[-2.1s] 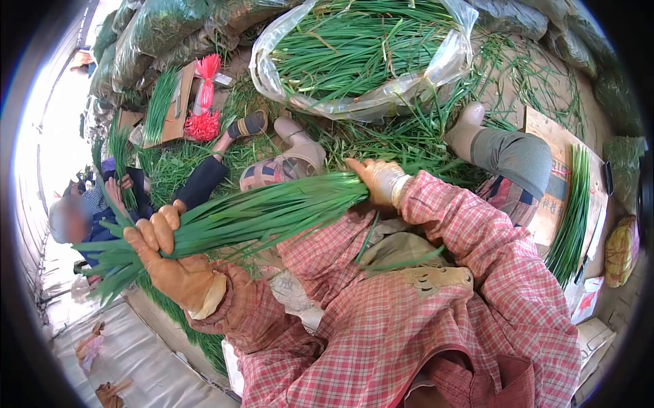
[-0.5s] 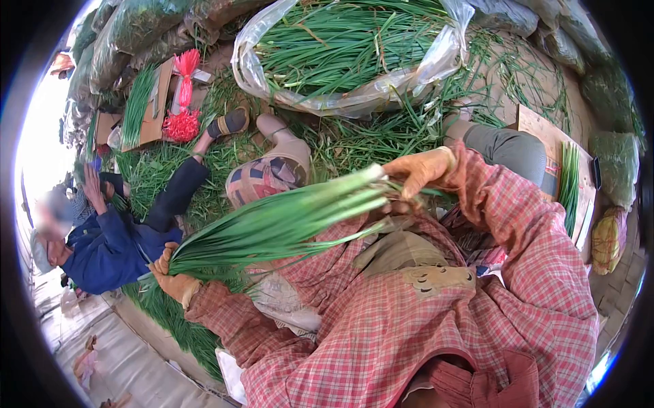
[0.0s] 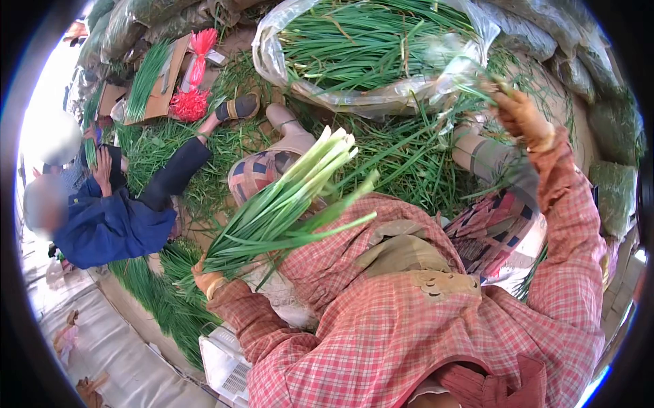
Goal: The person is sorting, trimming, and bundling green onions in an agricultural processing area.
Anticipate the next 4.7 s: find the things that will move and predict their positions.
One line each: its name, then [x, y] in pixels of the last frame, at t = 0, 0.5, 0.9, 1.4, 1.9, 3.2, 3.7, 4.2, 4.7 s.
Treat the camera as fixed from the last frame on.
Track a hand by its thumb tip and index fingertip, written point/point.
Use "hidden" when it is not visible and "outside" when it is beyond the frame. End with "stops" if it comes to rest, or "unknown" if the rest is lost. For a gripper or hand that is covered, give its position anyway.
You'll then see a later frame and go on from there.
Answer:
bunch of green onions: [276, 212] [274, 206] [287, 202] [275, 202] [282, 209] [308, 257] [300, 241] [296, 234] [309, 228]
left hand: [207, 258]/[205, 253] [227, 265]/[220, 265] [243, 270]/[237, 270] [230, 268]/[230, 269] [211, 279]/[221, 266] [186, 279]/[199, 283] [192, 280]/[209, 289] [199, 274]/[213, 280] [217, 271]/[230, 270]
right hand: [493, 102]/[478, 95] [335, 205]/[327, 158] [536, 120]/[534, 127] [284, 186]/[287, 189] [487, 132]/[488, 125] [407, 258]/[382, 246] [362, 208]/[355, 195] [336, 195]/[339, 187] [477, 117]/[476, 108]

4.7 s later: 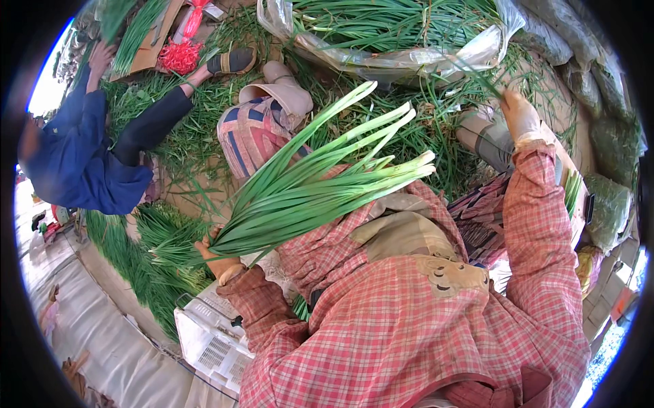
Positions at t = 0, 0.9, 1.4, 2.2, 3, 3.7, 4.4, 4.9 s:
bunch of green onions: [298, 194] [307, 200] [312, 193] [296, 187] [264, 199] [268, 207] [267, 206] [271, 203]
left hand: [194, 239]/[208, 238] [200, 238]/[215, 239] [206, 236]/[218, 238] [196, 244]/[213, 241] [181, 256]/[182, 258] [191, 266]/[201, 271] [154, 278]/[172, 287] [179, 272]/[192, 277]
right hand: [497, 98]/[497, 89] [389, 140]/[389, 130] [404, 148]/[393, 138] [362, 89]/[368, 82] [512, 81]/[515, 70] [366, 193]/[360, 182] [371, 190]/[364, 180] [377, 126]/[382, 123]

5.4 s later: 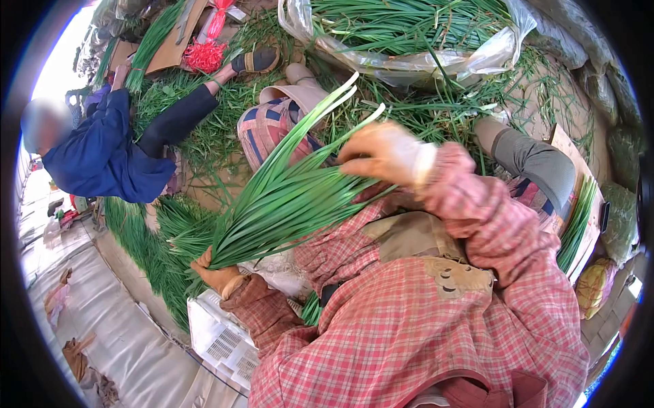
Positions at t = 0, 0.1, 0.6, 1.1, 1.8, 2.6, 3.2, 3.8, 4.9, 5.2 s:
bunch of green onions: [284, 199] [283, 201] [283, 201] [299, 197] [296, 194] [295, 197] [294, 208] [303, 208] [278, 206] [373, 227]
left hand: [190, 258]/[205, 266] [189, 258]/[204, 266] [195, 258]/[210, 262] [266, 254]/[255, 255] [274, 257]/[267, 252] [265, 257]/[262, 252] [224, 264]/[237, 265] [233, 258]/[245, 256] [172, 264]/[186, 264] [170, 340]/[183, 362]
right hand: [353, 164]/[355, 154] [331, 176]/[336, 170] [346, 167]/[349, 163] [466, 96]/[465, 88] [364, 147]/[361, 157] [429, 115]/[420, 109] [385, 162]/[386, 159] [405, 226]/[403, 231] [338, 223]/[311, 233] [425, 135]/[335, 141]

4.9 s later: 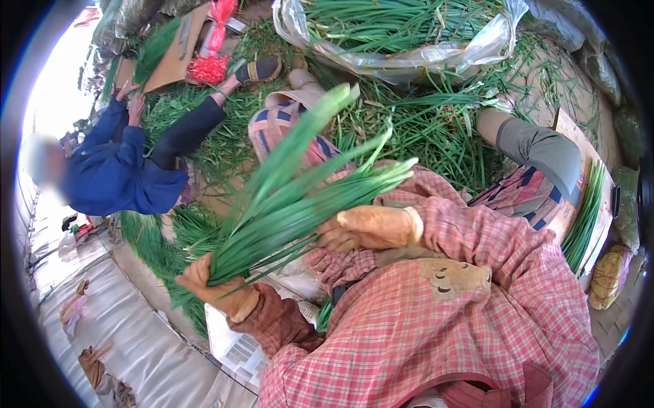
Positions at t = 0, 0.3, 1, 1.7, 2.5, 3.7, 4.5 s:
bunch of green onions: [284, 209] [354, 220] [544, 80] [546, 159] [533, 154] [483, 156] outside
left hand: [186, 267]/[198, 267] [173, 323]/[185, 346] [444, 60]/outside [280, 54]/[268, 58] [491, 108]/[490, 116] [478, 81]/[486, 74] outside
right hand: [339, 222]/[316, 233] [407, 130]/[322, 144] [574, 168]/[540, 153] [557, 242]/[539, 221] [541, 236]/[524, 212] [511, 202]/[492, 171] [591, 94]/[578, 79]

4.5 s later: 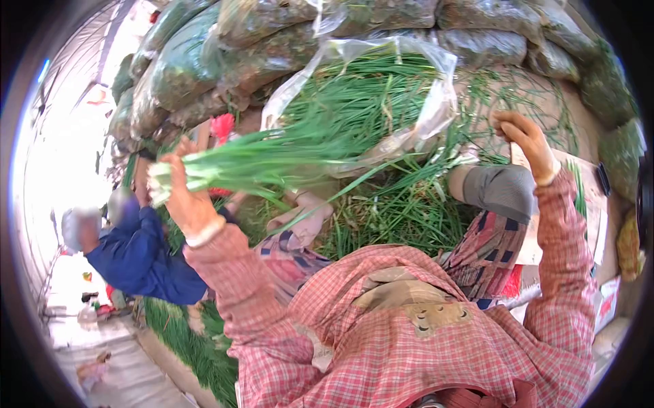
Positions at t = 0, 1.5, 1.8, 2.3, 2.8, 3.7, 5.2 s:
bunch of green onions: [261, 158] [323, 138] [320, 111] [320, 119] [331, 128] [296, 149] [272, 176]
left hand: [172, 158]/[173, 146] [230, 131]/[243, 122] [190, 178]/[195, 167] [186, 196]/[189, 188] [208, 191]/[214, 184] [188, 207]/[195, 198] [211, 187]/[203, 182]
right hand: [508, 122]/[496, 115] [360, 388]/[351, 383] [427, 256]/[415, 238] [387, 155]/[381, 146] [342, 215]/[338, 211] [338, 221]/[338, 218] [388, 319]/[370, 299]

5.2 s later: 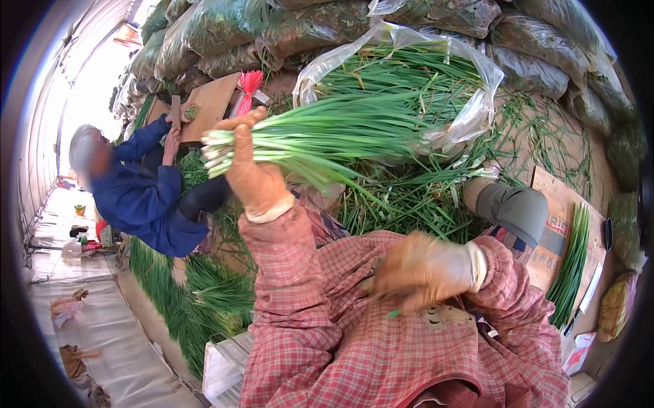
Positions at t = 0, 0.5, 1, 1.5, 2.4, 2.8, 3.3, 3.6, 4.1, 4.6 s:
bunch of green onions: [312, 135] [396, 133] [451, 131] [434, 165] [483, 248] [440, 231] [436, 232] [438, 241] [446, 236] [599, 274]
left hand: [242, 131]/[233, 123] [416, 287]/[430, 279] [426, 251]/[411, 207] [370, 230]/[363, 199] [430, 187]/[479, 182] [349, 188]/[326, 151] [378, 199]/[381, 197] [282, 141]/[275, 132] [447, 178]/[448, 168] [624, 210]/[622, 215]
right hand: [396, 310]/[381, 286] [421, 198]/[370, 176] [425, 213]/[409, 186] [396, 246]/[380, 229] [488, 306]/[463, 204] [441, 291]/[422, 252] [439, 284]/[427, 241] [447, 307]/[432, 267] [438, 276]/[448, 223] [578, 297]/[595, 259]

